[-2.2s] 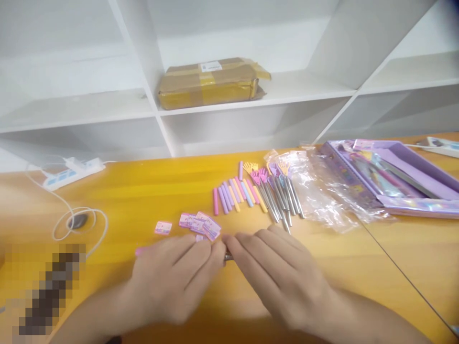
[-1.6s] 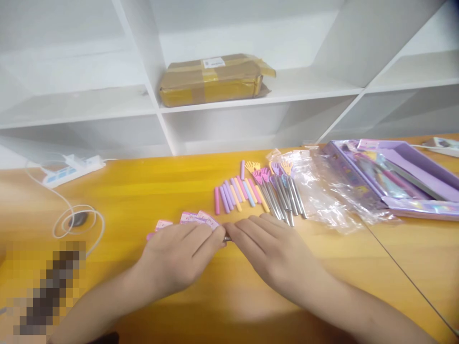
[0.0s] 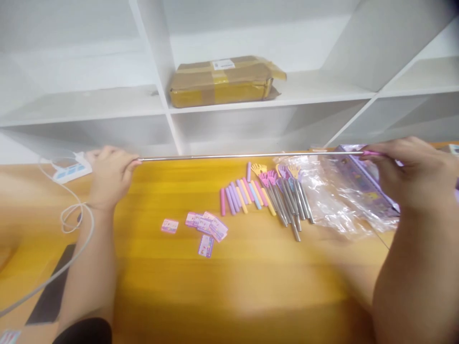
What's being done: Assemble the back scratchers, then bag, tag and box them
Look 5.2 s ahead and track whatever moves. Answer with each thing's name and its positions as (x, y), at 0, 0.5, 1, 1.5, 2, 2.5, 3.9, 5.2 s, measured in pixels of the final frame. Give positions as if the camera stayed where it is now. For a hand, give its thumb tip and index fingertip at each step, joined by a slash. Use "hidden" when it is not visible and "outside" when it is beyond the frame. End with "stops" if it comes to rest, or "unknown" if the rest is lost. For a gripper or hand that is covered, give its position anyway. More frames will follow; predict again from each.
pink telescopic back scratcher: (247, 156) (252, 156) (252, 156) (254, 160) (250, 165) (228, 198) (242, 216) (246, 222)
left hand: (136, 162)/(139, 162) (151, 164)/(145, 166) (153, 164)/(139, 174) (154, 170)/(140, 177) (152, 175)/(134, 180) (209, 206)/(192, 206) (236, 234)/(242, 230) (237, 240)/(244, 239)
right hand: (358, 152)/(359, 157) (357, 157)/(354, 155) (359, 152)/(358, 151) (374, 155)/(369, 156) (371, 152)/(361, 156) (274, 199)/(255, 197) unknown

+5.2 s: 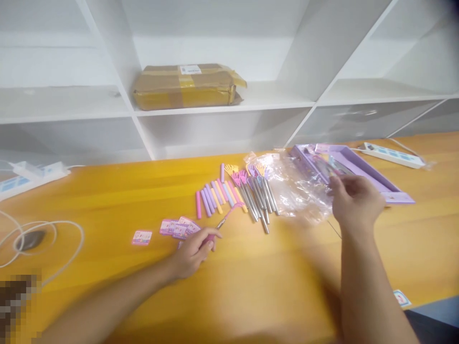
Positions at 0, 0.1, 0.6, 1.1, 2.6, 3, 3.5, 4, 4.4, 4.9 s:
pink telescopic back scratcher: (221, 224) (220, 226) (213, 220) (237, 215) (229, 215) (228, 213) (228, 215) (227, 218) (226, 220) (226, 223)
clear plastic bag: (326, 186) (337, 186) (211, 219) (200, 203) (172, 212) (172, 214) (177, 210) (180, 211) (181, 211) (185, 207)
right hand: (331, 179)/(336, 183) (358, 175)/(363, 183) (224, 232)/(226, 232) (237, 218)/(227, 229) (232, 216)/(226, 211) (234, 214)/(227, 209) (232, 217)/(226, 213) (232, 219)/(225, 215) (230, 222)/(224, 217) (230, 224)/(225, 220)

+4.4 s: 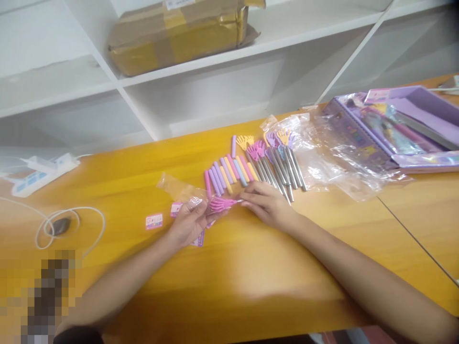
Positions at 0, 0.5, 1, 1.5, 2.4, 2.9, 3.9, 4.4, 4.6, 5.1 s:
pink telescopic back scratcher: (238, 201) (238, 204) (238, 204) (230, 209) (205, 202) (200, 202) (200, 205) (200, 200) (205, 200) (219, 199)
clear plastic bag: (185, 195) (190, 190) (188, 191) (186, 197) (174, 197) (175, 193) (199, 208) (198, 202) (202, 200) (212, 190)
left hand: (207, 202)/(214, 208) (204, 201)/(206, 205) (209, 207)/(214, 207) (224, 216)/(220, 211) (216, 208)/(216, 205) (217, 211)/(215, 200) (238, 251)/(236, 247) (218, 214)/(222, 216) (219, 214)/(218, 201) (222, 222)/(229, 212)
right hand: (244, 203)/(236, 197) (243, 205)/(236, 201) (242, 206)/(234, 201) (235, 214)/(227, 212) (235, 212)/(237, 210) (237, 220)/(233, 217) (243, 256)/(225, 232) (235, 240)/(231, 239) (237, 241)/(233, 242) (230, 232)/(230, 232)

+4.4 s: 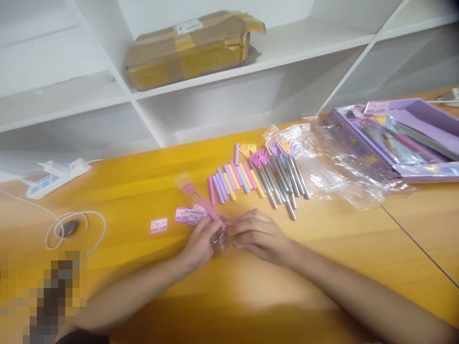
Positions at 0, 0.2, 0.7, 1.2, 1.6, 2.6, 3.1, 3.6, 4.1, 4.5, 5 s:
pink telescopic back scratcher: (204, 204) (209, 205) (222, 204) (223, 202) (219, 203) (222, 204) (224, 212) (227, 217) (223, 259) (237, 291) (225, 270)
clear plastic bag: (203, 206) (207, 205) (216, 195) (219, 194) (215, 193) (216, 194) (219, 198) (222, 202) (222, 245) (238, 277) (225, 258)
pink and purple tag card: hidden hidden hidden hidden hidden hidden hidden hidden hidden (210, 216) (224, 208)
left hand: (222, 219)/(225, 221) (222, 218)/(222, 206) (226, 227)/(232, 218) (232, 236)/(236, 213) (234, 235)/(236, 219) (235, 237)/(239, 219) (236, 242)/(241, 227) (230, 245)/(240, 233) (224, 227)/(222, 228) (244, 256)/(243, 258) (219, 222)/(225, 218)
right hand: (238, 245)/(234, 244) (241, 246)/(237, 247) (233, 237)/(234, 237) (232, 234)/(237, 236) (232, 231)/(239, 226) (233, 239)/(238, 241) (236, 240)/(238, 254) (239, 250)/(239, 263) (233, 227)/(230, 225) (209, 223)/(210, 208) (226, 210)/(228, 212)

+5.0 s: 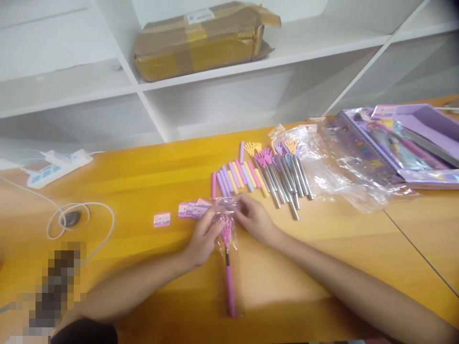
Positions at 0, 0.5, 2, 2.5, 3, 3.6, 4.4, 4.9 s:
pink telescopic back scratcher: (228, 265) (228, 284) (238, 280) (238, 275) (239, 277) (242, 278) (240, 278) (240, 284)
clear plastic bag: (228, 253) (228, 271) (238, 266) (238, 264) (239, 264) (241, 265) (240, 265) (240, 271)
pink and purple tag card: (228, 204) (246, 232) (250, 200) (259, 209) (243, 205) (241, 215) (240, 220) (242, 224)
left hand: (224, 218)/(229, 215) (227, 219)/(229, 236) (233, 239)/(246, 213) (235, 240)/(241, 208) (223, 229)/(233, 203) (222, 227)/(237, 204) (226, 227)/(241, 204) (238, 228)/(239, 211)
right hand: (230, 207)/(232, 209) (253, 232)/(254, 233) (255, 205)/(255, 202) (261, 212)/(263, 211) (253, 210)/(247, 197) (251, 217)/(241, 208) (248, 218)/(245, 203) (249, 216)/(241, 213)

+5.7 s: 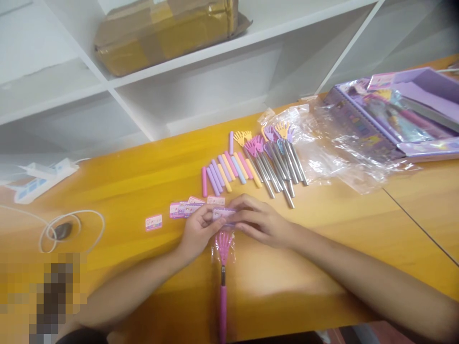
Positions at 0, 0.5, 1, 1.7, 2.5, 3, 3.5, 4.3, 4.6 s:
pink telescopic back scratcher: (223, 282) (227, 281) (232, 279) (233, 274) hidden hidden hidden hidden hidden
clear plastic bag: (223, 268) (227, 267) (230, 265) (230, 258) hidden hidden hidden hidden hidden
purple-claw metal back scratcher: hidden hidden hidden (292, 162) (292, 162) (292, 162) (292, 162) (313, 157) (321, 148)
left hand: (225, 219)/(224, 211) (226, 218)/(225, 212) (223, 216)/(225, 210) (217, 214)/(217, 202) (231, 230)/(236, 231) (228, 237)/(236, 243) (227, 243)/(239, 250) (203, 186)/(207, 178) (214, 182)/(212, 162)
right hand: (238, 226)/(231, 225) (226, 216)/(239, 210) (234, 217)/(237, 211) (236, 284)/(229, 243) unknown

